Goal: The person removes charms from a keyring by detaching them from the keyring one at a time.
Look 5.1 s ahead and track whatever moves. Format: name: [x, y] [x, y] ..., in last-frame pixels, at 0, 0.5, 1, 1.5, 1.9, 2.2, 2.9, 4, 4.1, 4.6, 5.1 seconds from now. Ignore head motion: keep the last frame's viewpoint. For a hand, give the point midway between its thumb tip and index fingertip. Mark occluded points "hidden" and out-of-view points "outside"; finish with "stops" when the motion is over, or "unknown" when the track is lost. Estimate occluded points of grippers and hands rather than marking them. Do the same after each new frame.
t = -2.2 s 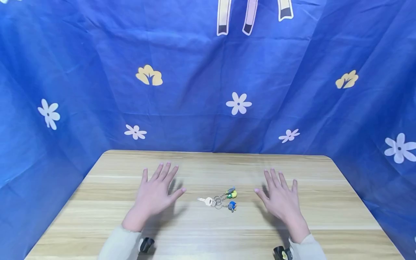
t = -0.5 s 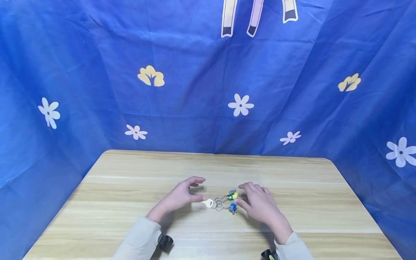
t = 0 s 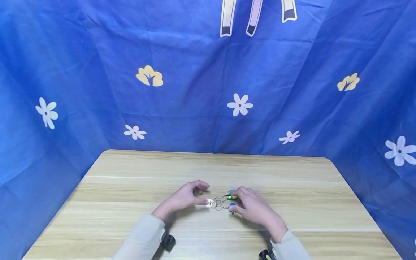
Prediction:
left hand: [198, 195] [199, 199] [202, 205] [202, 208] [201, 208] [200, 208] [199, 207] [201, 210] [201, 210] [200, 210] [203, 209]

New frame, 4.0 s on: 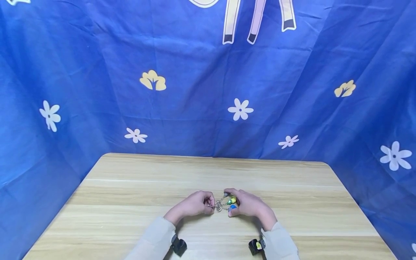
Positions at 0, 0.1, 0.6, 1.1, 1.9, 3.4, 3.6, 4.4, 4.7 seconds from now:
right hand: [216, 204] [216, 205] [215, 208] [216, 211] [217, 214] [214, 215] [215, 214] [217, 212] [217, 210]

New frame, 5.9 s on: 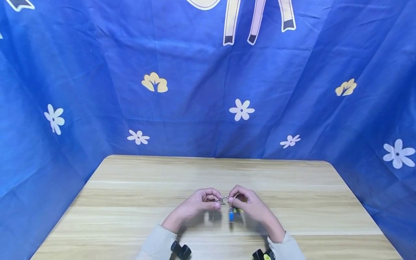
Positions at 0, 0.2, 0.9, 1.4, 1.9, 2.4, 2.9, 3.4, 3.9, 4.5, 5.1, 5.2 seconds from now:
right hand: [219, 201] [219, 201] [218, 201] [217, 203] [215, 203] [215, 204] [215, 203] [216, 202] [213, 205] [212, 207] stops

